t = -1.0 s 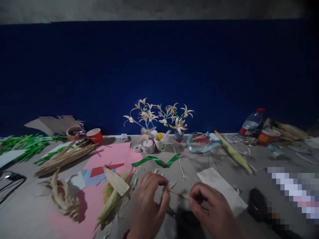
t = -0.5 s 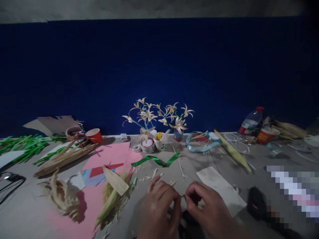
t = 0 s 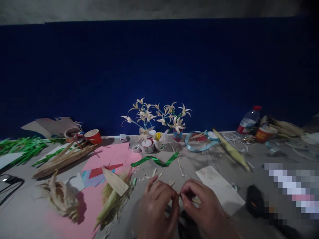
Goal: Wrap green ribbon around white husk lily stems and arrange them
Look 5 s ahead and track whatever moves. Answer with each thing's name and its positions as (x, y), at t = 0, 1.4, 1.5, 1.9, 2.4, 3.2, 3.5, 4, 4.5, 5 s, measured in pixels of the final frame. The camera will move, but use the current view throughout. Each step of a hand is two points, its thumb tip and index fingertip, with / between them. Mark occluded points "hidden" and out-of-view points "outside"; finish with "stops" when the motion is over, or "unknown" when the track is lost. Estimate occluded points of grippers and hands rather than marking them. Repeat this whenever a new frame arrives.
left hand: (172, 197)/(178, 204) (176, 195)/(177, 204) (172, 194)/(173, 203) (176, 195)/(179, 198) (176, 195)/(181, 196) (172, 193)/(178, 201) (169, 192)/(174, 199) (149, 185)/(152, 187) (145, 170)/(147, 175) (142, 174)/(144, 178)
right hand: (184, 196)/(183, 202) (183, 194)/(183, 201) (185, 193)/(185, 202) (189, 194)/(188, 201) (190, 195)/(189, 203) (189, 191)/(189, 198) (193, 191)/(192, 192) (190, 191)/(191, 197) (186, 197)/(186, 203) (188, 199)/(184, 202)

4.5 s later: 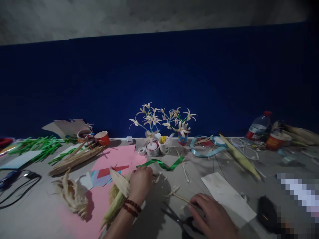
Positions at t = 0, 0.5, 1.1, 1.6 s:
left hand: (151, 173)/(152, 178) (147, 176)/(150, 180) (167, 199)/(171, 198) (119, 182)/(114, 178)
right hand: (192, 204)/(192, 210) (194, 206)/(189, 209) (190, 230)/(177, 219) (192, 212)/(187, 212)

